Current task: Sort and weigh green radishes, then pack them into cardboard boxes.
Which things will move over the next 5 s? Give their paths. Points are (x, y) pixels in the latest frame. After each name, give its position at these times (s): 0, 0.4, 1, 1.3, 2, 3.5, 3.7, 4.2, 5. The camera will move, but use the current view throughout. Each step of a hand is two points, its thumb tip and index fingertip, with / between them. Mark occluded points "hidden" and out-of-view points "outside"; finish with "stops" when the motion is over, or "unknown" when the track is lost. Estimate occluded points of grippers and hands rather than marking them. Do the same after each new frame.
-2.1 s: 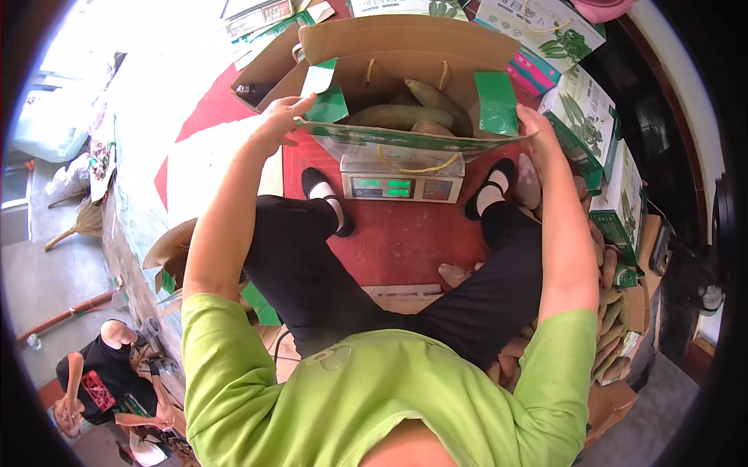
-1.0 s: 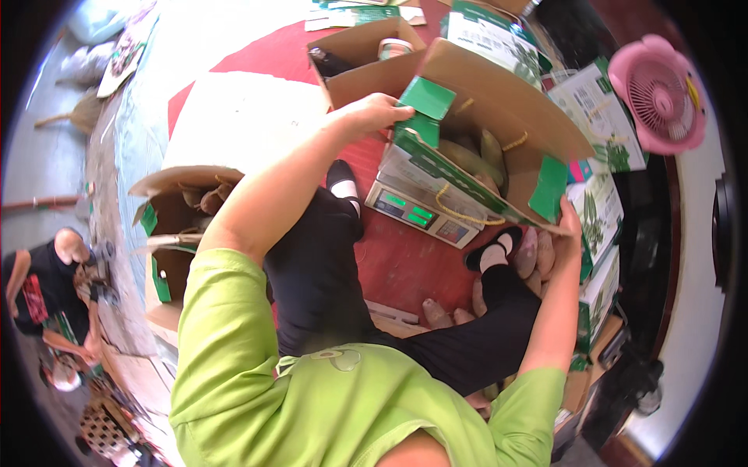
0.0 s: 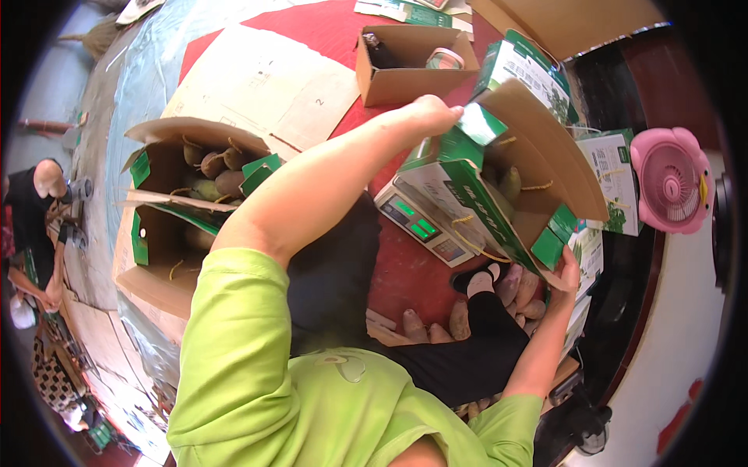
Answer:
green and white cardboard radish box: (503, 187) (435, 125) (272, 92) (288, 93) stops
green and white cardboard radish box: (587, 257) (587, 257) (587, 257) (587, 257) (587, 257) (584, 291) (579, 311) (582, 296) (538, 176)
left hand: (466, 110)/(442, 126) (334, 17)/(331, 43) (166, 58)/(168, 71) (160, 69)/(160, 71) (484, 298)/(494, 290) (458, 279)/(468, 266) (461, 275)/(473, 262) (480, 250)/(496, 233) (496, 149)/(539, 95)
right hand: (566, 245)/(557, 237) (547, 191)/(534, 177) (341, 120)/(344, 112) (379, 150)/(375, 142) (535, 304)/(533, 301) (576, 336)/(578, 334) (592, 356)/(597, 352) (640, 315)/(644, 305) (650, 271)/(651, 271)

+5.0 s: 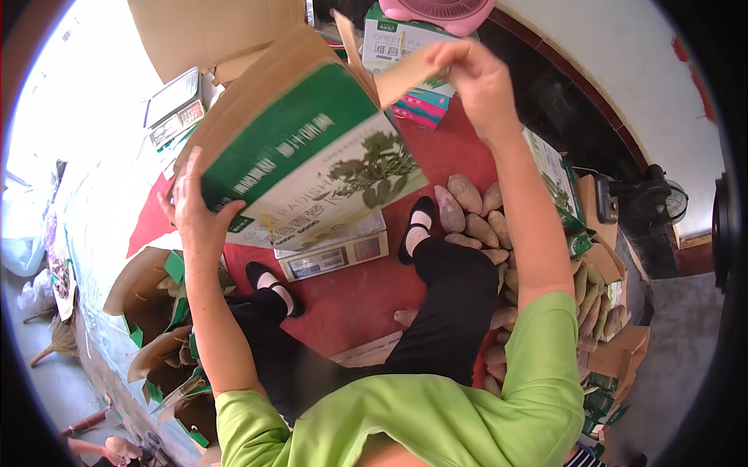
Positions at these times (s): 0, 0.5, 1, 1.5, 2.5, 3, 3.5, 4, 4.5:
green and white cardboard radish box: (310, 152) (314, 177) (314, 175) (310, 173) (297, 181) (304, 184) stops
left hand: (233, 202)/(195, 156) (289, 217)/(288, 216) (285, 222)/(292, 209) (281, 222)/(290, 206) (272, 230)/(292, 206) (270, 232)/(288, 209) (269, 233)/(289, 209) (265, 235)/(286, 208) (281, 226)/(293, 208)
right hand: (442, 66)/(435, 66) (462, 165)/(455, 160) (500, 246)/(497, 241) (458, 336)/(457, 332) (485, 303)/(500, 302) (469, 300)/(474, 302) (476, 315)/(477, 315) (470, 307)/(470, 311) (502, 303)/(500, 303)

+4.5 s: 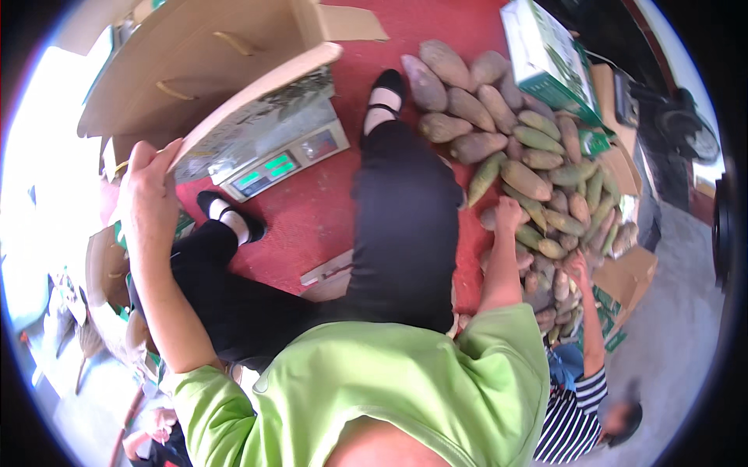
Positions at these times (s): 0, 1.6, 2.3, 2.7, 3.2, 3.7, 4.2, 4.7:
green and white cardboard radish box: (222, 93) (203, 94) (200, 100) (194, 88) (211, 95) (223, 85) (234, 79) (233, 78)
tapered green radish: (484, 179) (513, 172) (167, 72) (159, 126) hidden hidden hidden hidden
thick tan radish: (526, 181) (526, 181) (526, 181) (526, 181) (526, 181) (526, 181) (526, 181) (490, 180)
left hand: (162, 173)/(172, 144) (168, 171)/(179, 143) (173, 162)/(185, 134) (174, 164)/(186, 141) (168, 166)/(177, 141) (160, 166)/(170, 139) (160, 169)/(171, 138) (160, 175)/(173, 139)
right hand: (500, 197)/(497, 196) (543, 158)/(543, 162) outside (135, 106)/(138, 98) (435, 2)/(431, 7) (499, 210)/(498, 212) (493, 211)/(499, 217) (500, 181)/(507, 193)

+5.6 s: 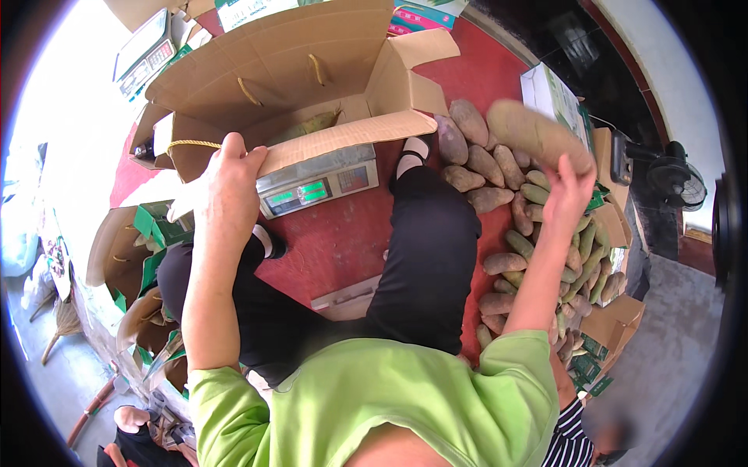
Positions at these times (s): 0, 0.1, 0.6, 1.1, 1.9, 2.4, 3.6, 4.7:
green and white cardboard radish box: (286, 105) (284, 106) (276, 109) (293, 115) (303, 111) (301, 110) (297, 111) (288, 118)
thick tan radish: (538, 137) (527, 94) (317, 84) hidden hidden hidden hidden hidden
long green radish: (535, 194) (535, 194) (535, 194) (535, 194) (535, 194) (535, 194) (475, 234) (500, 217)
left hand: (246, 176)/(264, 150) (245, 181)/(260, 155) (241, 187)/(253, 164) (221, 184)/(243, 155) (213, 193)/(232, 158) (218, 196)/(232, 155) (231, 187)/(235, 157) (245, 185)/(250, 162)
right hand: (565, 155)/(581, 146) (569, 118)/(586, 96) (327, 99)/(308, 63) (293, 97)/(288, 84) (495, 220)/(503, 213) (512, 195)/(517, 181) (443, 269)/(451, 253) (485, 233)/(484, 233)

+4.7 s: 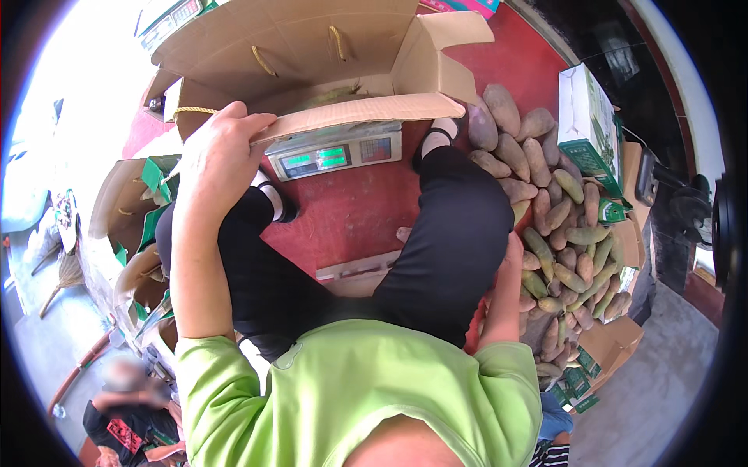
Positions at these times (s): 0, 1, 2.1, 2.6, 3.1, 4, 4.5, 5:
green and white cardboard radish box: (310, 76) (304, 68) (334, 74) (331, 67) (328, 63) (301, 73) (296, 88) (312, 94)
long green radish: (518, 211) (266, 68) (346, 77) stops
muddy brownish-green radish: (559, 212) (559, 212) (559, 212) (559, 212) (551, 197) (512, 75) (271, 100) (271, 100)
left hand: (256, 143)/(264, 118) (248, 149)/(273, 124) (224, 143)/(253, 108) (222, 145)/(252, 108) (227, 146)/(258, 110) (255, 135)/(278, 114) (254, 123)/(275, 100) (255, 124)/(268, 106)
right hand: (501, 225)/(500, 225) (324, 73)/(300, 42) (528, 229)/(537, 229) (537, 209)/(551, 209) (533, 218)/(539, 213) (560, 112)/(546, 89) (392, 25)/(385, 5) (486, 214)/(484, 208)

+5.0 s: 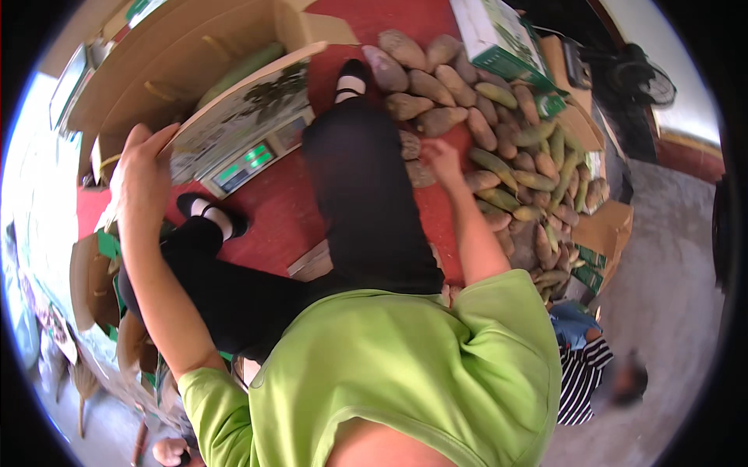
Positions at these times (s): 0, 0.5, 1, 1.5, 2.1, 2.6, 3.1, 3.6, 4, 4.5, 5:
green and white cardboard radish box: (205, 99) (217, 82) (217, 80) (219, 85) (214, 92) (213, 82) (214, 96) (195, 95) (190, 102) (203, 104) (220, 82)
stubby muddy brown radish: (480, 181) (480, 181) (480, 181) (480, 181) (453, 181) (444, 187) (438, 199) (450, 128) outside hidden hidden
left hand: (166, 146)/(172, 126) (169, 147)/(169, 120) (156, 149)/(158, 120) (150, 155)/(152, 127) (143, 156)/(141, 136) (151, 152)/(154, 125) (171, 151)/(169, 123) (182, 180)/(184, 139) (182, 179)/(184, 137) (175, 156)/(177, 129) (163, 162)/(168, 135)
right hand: (424, 149)/(420, 144) (427, 215)/(425, 212) (462, 210)/(461, 204) (461, 184)/(465, 178) (439, 198)/(440, 192) (432, 196)/(442, 196) (435, 199)/(434, 202) (455, 139)/(453, 131) (377, 25)/outside (398, 39)/(401, 24) (425, 240)/(425, 236)

